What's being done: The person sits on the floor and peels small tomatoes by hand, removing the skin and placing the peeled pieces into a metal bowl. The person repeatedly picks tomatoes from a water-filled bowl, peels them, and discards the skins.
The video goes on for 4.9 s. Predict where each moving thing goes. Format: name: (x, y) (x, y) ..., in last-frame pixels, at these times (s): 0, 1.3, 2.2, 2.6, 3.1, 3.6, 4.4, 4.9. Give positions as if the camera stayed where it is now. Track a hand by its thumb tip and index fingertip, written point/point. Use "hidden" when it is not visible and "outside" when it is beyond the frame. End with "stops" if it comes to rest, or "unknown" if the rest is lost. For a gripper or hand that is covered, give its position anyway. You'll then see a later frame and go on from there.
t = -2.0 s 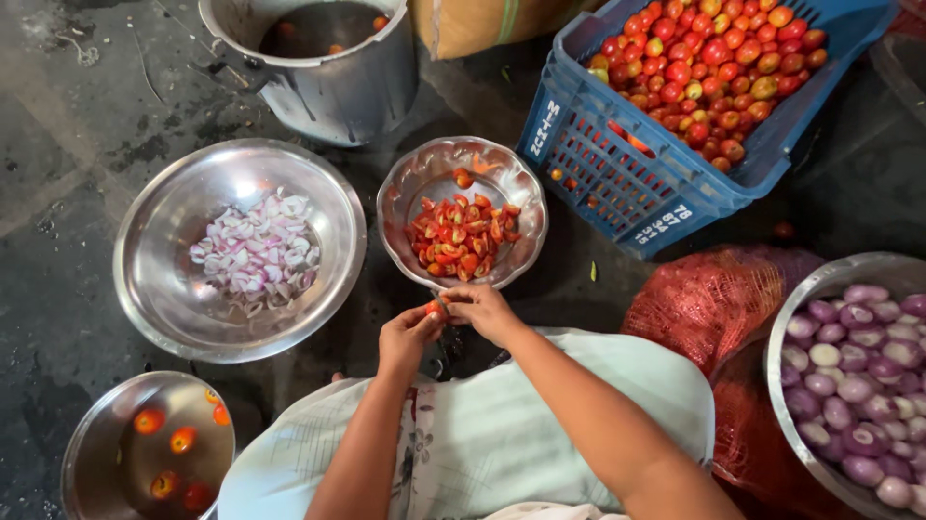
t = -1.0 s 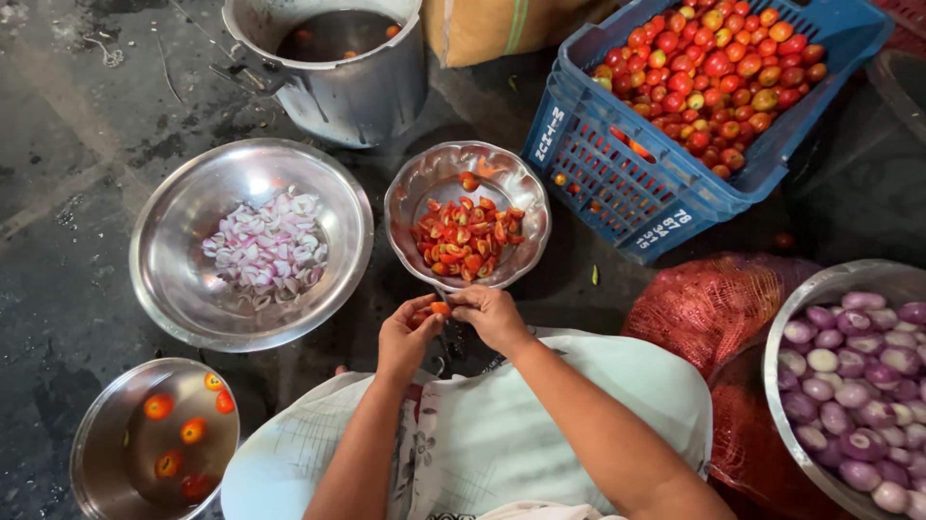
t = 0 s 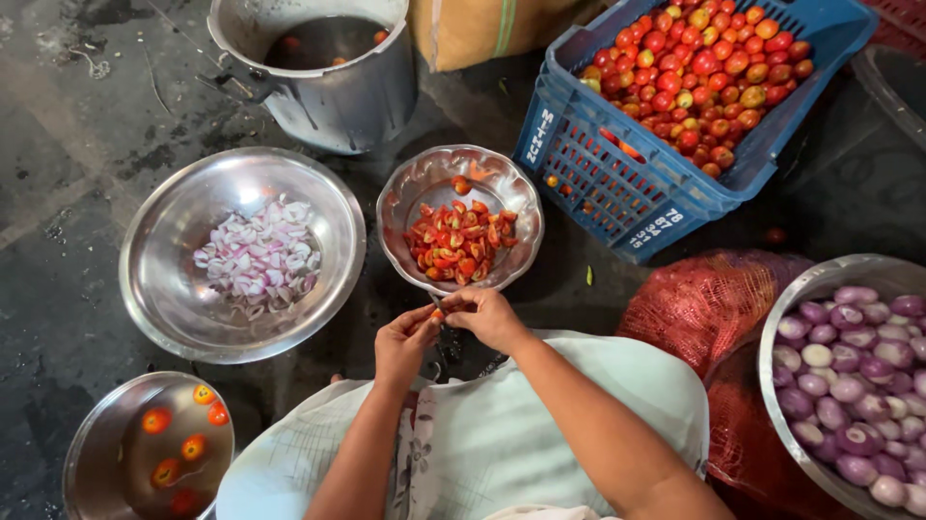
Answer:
small red-orange tomato: (437, 315) (420, 328) (433, 310) (416, 272) hidden hidden hidden hidden
small red tomato: hidden hidden hidden hidden hidden hidden outside (172, 421)
left hand: (434, 319)/(434, 308) (430, 338)/(419, 309) (432, 318)/(426, 302) (416, 278)/(412, 265) (248, 335)/(238, 323) (227, 453)/(203, 414) outside (176, 438)/(153, 413)
right hand: (448, 319)/(441, 304) (459, 333)/(456, 314) (448, 312)/(440, 301) (453, 273)/(446, 264) (561, 255)/(554, 244) (542, 260)/(537, 250) (547, 272)/(542, 259) (546, 274)/(541, 262)

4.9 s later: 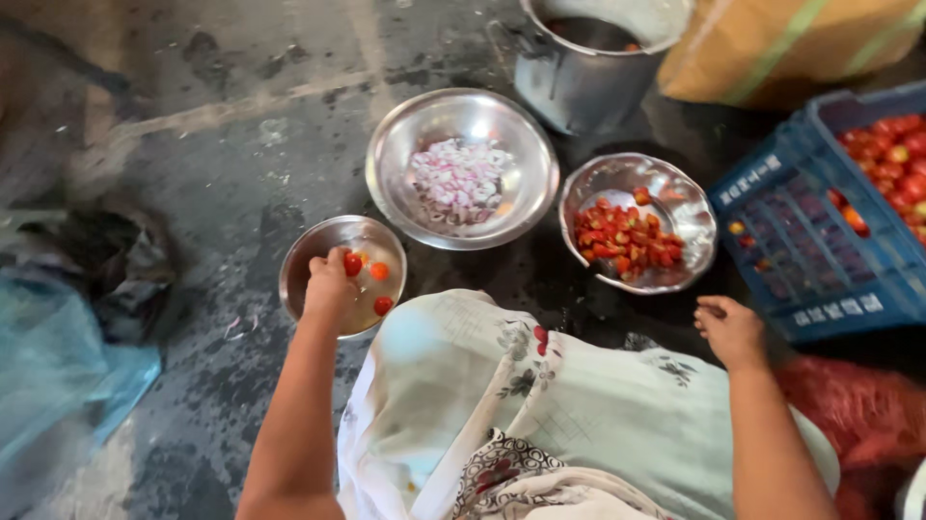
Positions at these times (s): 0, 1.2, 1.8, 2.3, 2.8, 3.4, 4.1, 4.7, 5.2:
small red tomato: (352, 264) (511, 261) (581, 300) (589, 296) (575, 291) (611, 292) (578, 290) (577, 285) (582, 292)
left hand: (348, 278)/(344, 252) (507, 279)/(510, 246) (581, 317)/(580, 285) (585, 310)/(585, 281) (574, 299)/(570, 286) (556, 265)/(558, 247) (571, 296)/(572, 283) (573, 288)/(575, 277) (578, 293)/(579, 285)
right hand: (696, 307)/(695, 295) (610, 301)/(604, 289) (588, 315)/(589, 291) (594, 307)/(591, 281) (591, 293)/(584, 279) (606, 294)/(610, 274) (594, 298)/(592, 285) (603, 283)/(599, 274) (593, 299)/(593, 285)

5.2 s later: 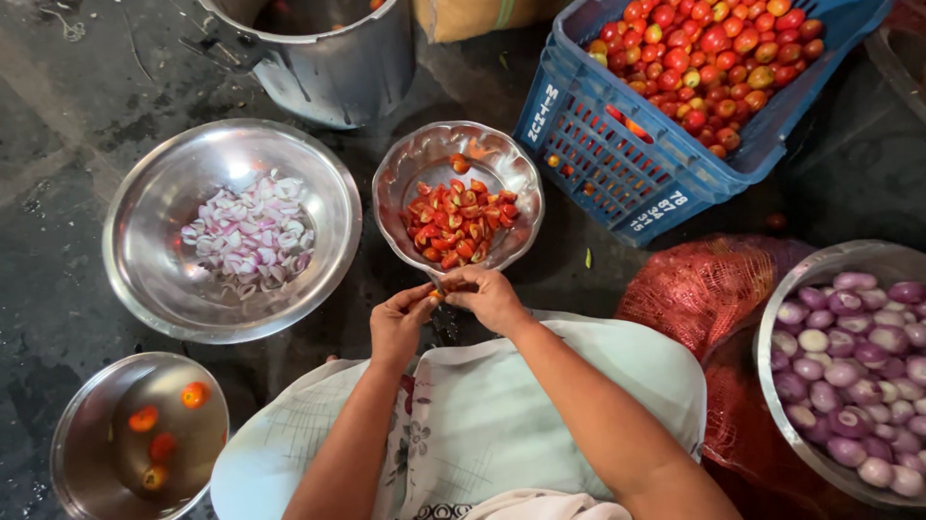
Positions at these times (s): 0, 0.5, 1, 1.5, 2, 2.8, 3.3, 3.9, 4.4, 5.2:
small red tomato: (435, 296) (428, 283) (467, 248) hidden hidden hidden hidden hidden hidden hidden
small red tomato: hidden hidden hidden (474, 319) (459, 304) (437, 295) (431, 294) (422, 285) (439, 293) hidden
left hand: (432, 299)/(431, 287) (427, 282)/(427, 277) (456, 255)/(454, 209) (454, 336)/(456, 332) (446, 320)/(434, 302) (435, 307)/(430, 285) (431, 303)/(429, 289) (426, 297)/(422, 287) (436, 302)/(430, 283) (420, 197)/(414, 149)
right hand: (448, 300)/(442, 286) (436, 279)/(431, 270) (469, 266)/(470, 235) (469, 335)/(458, 315) (468, 325)/(456, 307) (455, 304)/(445, 288) (447, 292)/(439, 286) (443, 290)/(435, 279) (449, 300)/(442, 285) (475, 190)/(457, 155)

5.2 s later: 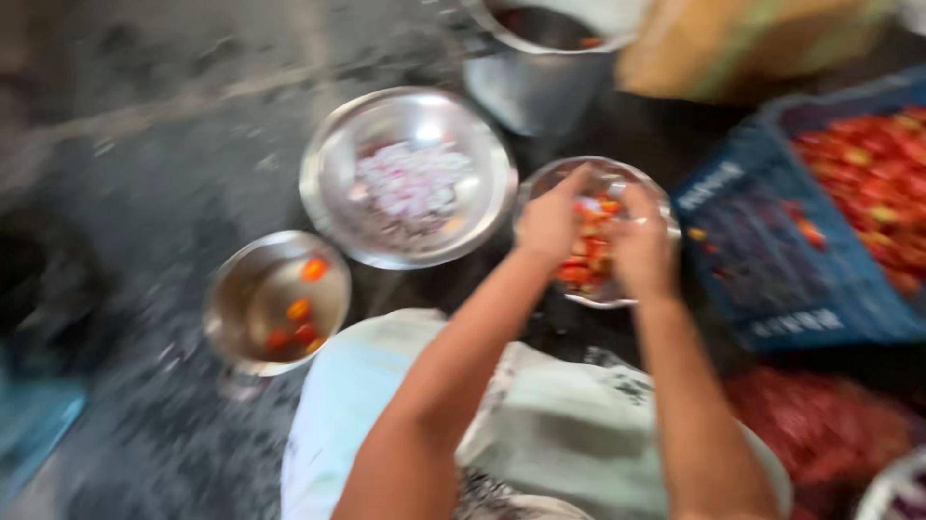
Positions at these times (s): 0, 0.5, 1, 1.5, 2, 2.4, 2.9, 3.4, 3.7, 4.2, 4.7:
small yellow-orange tomato: hidden hidden hidden (213, 257) (231, 259) (498, 281) (540, 310) (535, 305) (529, 291) (543, 313) (539, 307)
left hand: (566, 216)/(580, 174) (311, 326)/(308, 305) (340, 324)/(338, 316) (222, 270)/(215, 243) (241, 272)/(234, 253) (497, 294)/(492, 271) (535, 327)/(536, 298) (533, 315)/(530, 302) (526, 294)/(526, 288) (531, 309)/(532, 302) (537, 309)/(537, 300)
right hand: (618, 230)/(618, 194) (670, 297)/(681, 280) (657, 307)/(667, 288) (653, 312)/(662, 292) (635, 320)/(645, 302) (563, 319)/(560, 306) (541, 324)/(544, 303) (546, 311)/(540, 297) (546, 290)/(542, 277) (546, 321)/(550, 301) (552, 311)/(549, 298)

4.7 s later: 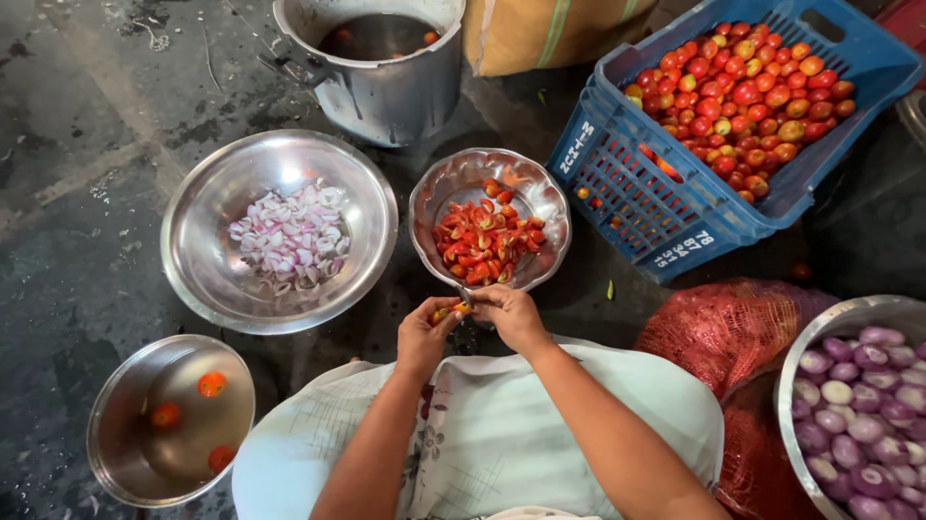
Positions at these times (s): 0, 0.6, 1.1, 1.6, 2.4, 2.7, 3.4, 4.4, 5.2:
small yellow-orange tomato: (462, 309) (450, 274) hidden hidden hidden hidden hidden hidden hidden
small orange tomato: hidden hidden (445, 320) (459, 311) (450, 297) (442, 288) (459, 308) stops
left hand: (459, 313)/(457, 303) (444, 283)/(441, 278) (441, 316)/(448, 299) (457, 321)/(454, 300) (447, 306)/(445, 292) (438, 300)/(437, 287) (458, 317)/(452, 306) (460, 322)/(457, 311) (455, 315)/(453, 304)
right hand: (475, 308)/(468, 297) (469, 277)/(468, 264) (472, 325)/(470, 317) (473, 316)/(466, 303) (467, 296)/(459, 288) (463, 298)/(457, 293) (471, 318)/(468, 299) stops

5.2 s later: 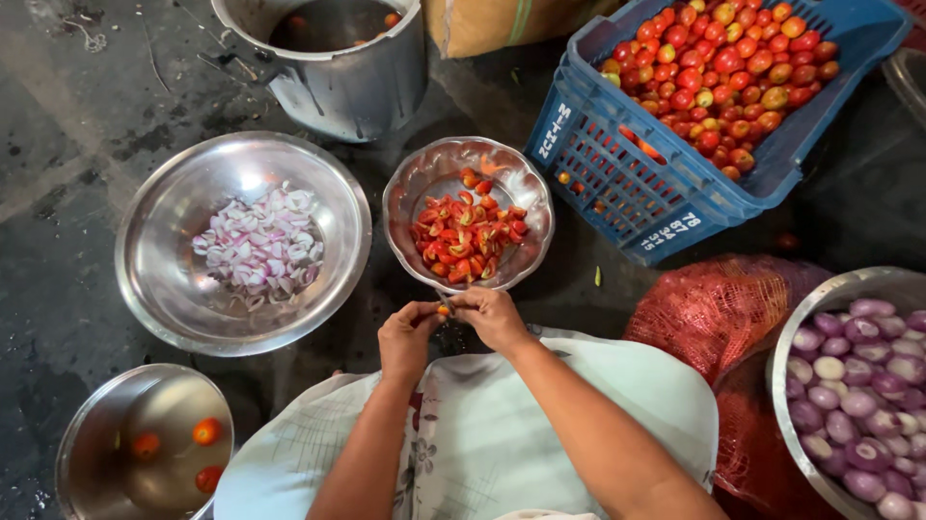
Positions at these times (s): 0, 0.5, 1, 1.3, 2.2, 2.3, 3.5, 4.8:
small orange tomato: (443, 311) (429, 236) hidden hidden hidden hidden hidden hidden
small deep red tomato: hidden hidden (431, 319) (446, 318) (450, 316) (444, 315) (443, 311) (450, 303)
left hand: (440, 318)/(436, 306) (424, 255)/(419, 246) (434, 333)/(423, 302) (452, 340)/(435, 307) (449, 329)/(441, 305) (446, 325)/(440, 303) (445, 319)/(442, 302) (445, 311)/(444, 298)
right hand: (456, 312)/(448, 305) (461, 242)/(456, 225) (468, 317)/(464, 306) (453, 326)/(448, 314) (460, 323)/(448, 302) (456, 320)/(448, 302) (458, 316)/(454, 300) (456, 311)/(449, 296)

